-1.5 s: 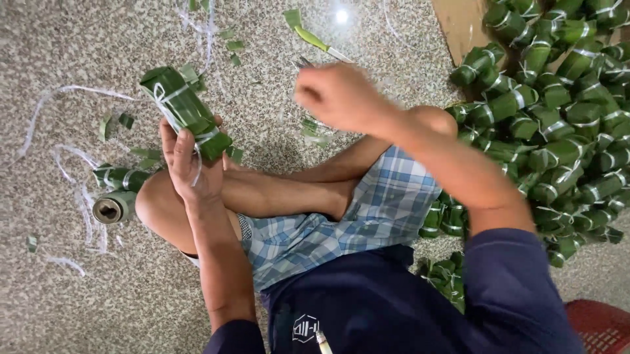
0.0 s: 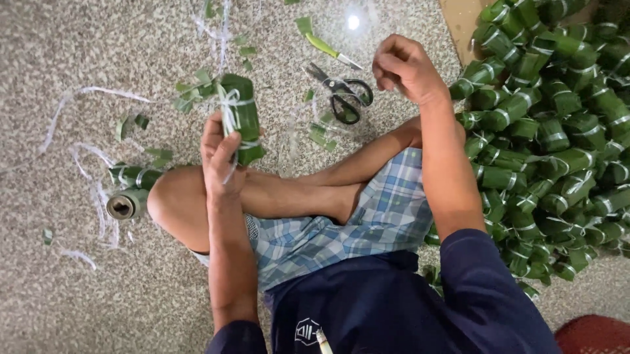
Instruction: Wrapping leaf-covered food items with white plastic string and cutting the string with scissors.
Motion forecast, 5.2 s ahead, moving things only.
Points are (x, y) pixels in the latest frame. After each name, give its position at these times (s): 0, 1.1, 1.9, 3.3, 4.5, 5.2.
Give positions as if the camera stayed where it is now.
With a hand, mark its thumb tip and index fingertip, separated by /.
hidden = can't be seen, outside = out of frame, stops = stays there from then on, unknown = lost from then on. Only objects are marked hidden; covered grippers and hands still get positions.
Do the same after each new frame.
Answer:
green leaf-wrapped parcel tied with white string: (240, 118) (202, 121) (222, 123) (251, 127) (301, 120) (294, 116)
long white plastic string: hidden (411, 64) (299, 103) (271, 136) (260, 121) (250, 123)
left hand: (236, 135)/(230, 110) (204, 138)/(194, 113) (214, 137)/(228, 115) (253, 147)/(242, 119) (296, 167)/(286, 118) (294, 139)/(280, 113)
right hand: (379, 58)/(382, 57) (393, 15)/(387, 42) (377, 97)/(377, 103) (305, 139)/(296, 148) (300, 117)/(298, 120) (307, 126)/(304, 128)

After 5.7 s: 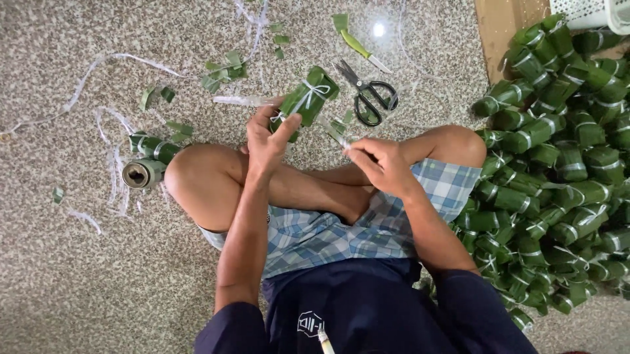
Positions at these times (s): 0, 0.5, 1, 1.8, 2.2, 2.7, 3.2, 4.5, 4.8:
green leaf-wrapped parcel tied with white string: (304, 102) (311, 108) (334, 135) (319, 100) (325, 108) (308, 109) (318, 106) stops
long white plastic string: (333, 135) (336, 141) (322, 113) (292, 94) (287, 94) (286, 87) (315, 108) (319, 108) (322, 107)
left hand: (297, 115)/(290, 101) (303, 119)/(295, 99) (315, 148)/(318, 121) (309, 113)/(306, 98) (299, 100)/(308, 97) (292, 89)/(299, 98) (312, 106)/(315, 104) (316, 112)/(318, 116) (308, 115)/(311, 112)
right hand: (349, 149)/(344, 156) (352, 151)/(351, 155) (320, 100)/(327, 99) (331, 107)/(333, 125) (326, 114)/(327, 119) (304, 130)/(323, 129) (319, 111)/(331, 129) (321, 115)/(327, 119) (327, 104)/(324, 107)

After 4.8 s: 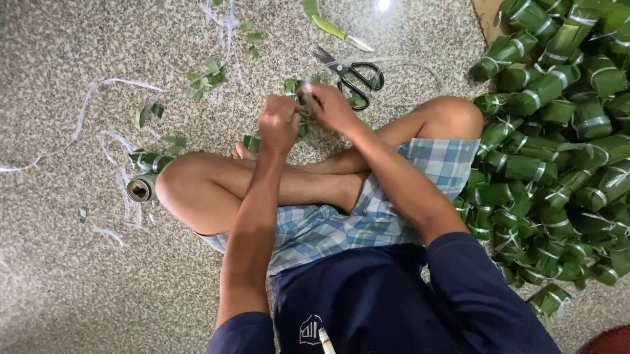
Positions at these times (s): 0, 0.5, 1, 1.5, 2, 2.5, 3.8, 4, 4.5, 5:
left hand: (292, 110)/(295, 106) (295, 111)/(295, 108) (291, 109)/(288, 109) (299, 108)/(296, 108) (305, 109)/(299, 106) (299, 108)/(301, 104) (296, 109)/(296, 108) (300, 109)/(300, 111) (298, 115)/(297, 116) (305, 111)/(303, 111)
right hand: (306, 96)/(305, 100) (299, 102)/(304, 102) (304, 116)/(317, 118) (305, 111)/(320, 120) (308, 101)/(318, 114) (302, 105)/(307, 103) (304, 106)/(306, 108) (305, 105)/(305, 112) (306, 109)/(307, 113) (300, 102)/(300, 99)

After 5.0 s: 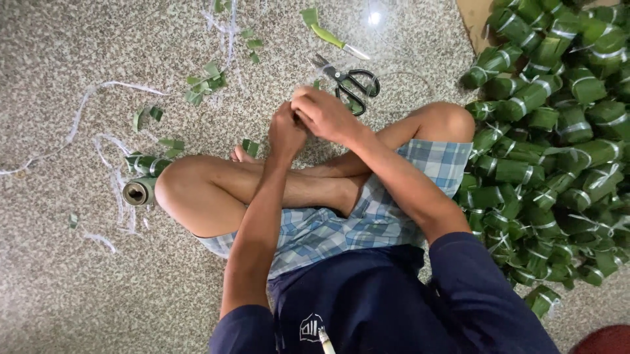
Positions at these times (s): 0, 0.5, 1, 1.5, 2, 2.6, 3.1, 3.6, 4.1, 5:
black-handled scissors: (346, 83) (340, 83) (325, 115) (341, 98) (345, 103) stops
long white plastic string: (294, 98) (275, 74) (278, 78) (272, 77) (302, 143) (302, 123) (302, 127) (307, 120) (307, 118) (262, 120)
left hand: (304, 114)/(302, 114) (280, 88)/(286, 89) (285, 89)/(290, 90) (267, 93)/(275, 99) (295, 143)/(291, 151) (303, 126)/(305, 125) (296, 127)/(297, 118) (306, 124)/(309, 126) (303, 125)/(306, 126) unknown
right hand: (300, 105)/(299, 102) (347, 96)/(360, 82) (330, 133)/(337, 106) (351, 114)/(359, 97) (311, 140)/(312, 145) (313, 130)/(314, 130) (308, 142)/(309, 142) (315, 127)/(313, 128) (313, 125)/(313, 126) unknown

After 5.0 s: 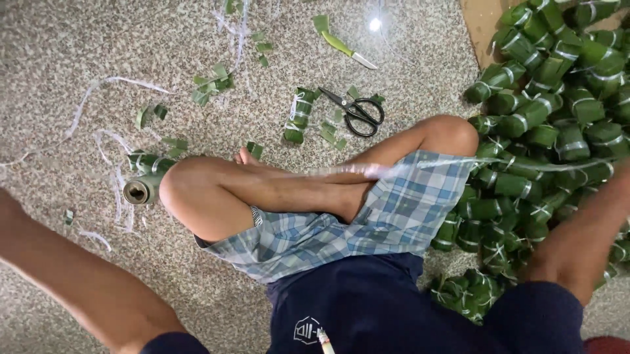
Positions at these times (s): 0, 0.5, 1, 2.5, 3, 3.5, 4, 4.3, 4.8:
green leaf-wrapped parcel tied with white string: (299, 115) (304, 121) (438, 21) hidden hidden hidden hidden hidden hidden
green leaf-wrapped parcel tied with white string: (494, 82) (494, 82) (494, 82) (494, 82) (293, 111) (304, 142) (314, 133) (322, 133) (316, 154)
long white plastic string: (270, 119) (242, 119) (254, 123) (309, 120) (346, 160) (316, 177) (312, 174) (311, 176) (314, 190)

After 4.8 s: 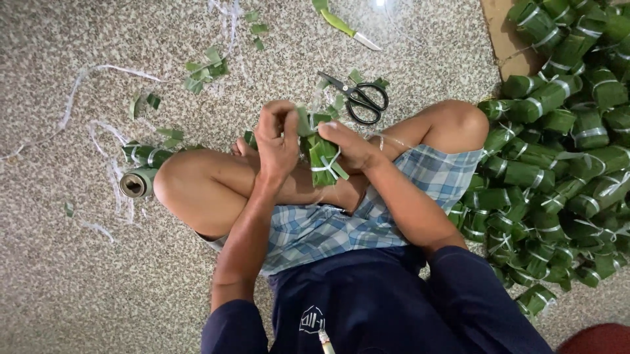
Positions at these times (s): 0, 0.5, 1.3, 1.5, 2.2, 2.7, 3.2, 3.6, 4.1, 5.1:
green leaf-wrapped parcel tied with white string: (321, 148) (321, 146) (325, 129) (333, 126) (327, 111) (313, 114) (315, 108) (322, 112) (330, 111) (305, 107)
long white plastic string: (319, 192) (320, 190) (317, 181) (316, 180) (320, 179) (316, 177) (316, 176) (318, 177) stops
left hand: (289, 113)/(290, 103) (320, 136)/(305, 113) (315, 144)/(317, 129) (308, 140)/(315, 132) (325, 146)/(313, 106) (319, 132)/(299, 114) (322, 130)/(301, 110) (320, 134)/(316, 123) (322, 131)/(317, 126) (305, 126)/(289, 112)
right hand: (321, 128)/(313, 132) (322, 106)/(310, 128) (321, 115)/(319, 111) (326, 113)/(320, 104) (338, 98)/(336, 88) (317, 117)/(322, 97) (327, 103)/(320, 93) (337, 102)/(320, 108) (325, 115)/(331, 102) (343, 103)/(340, 95)

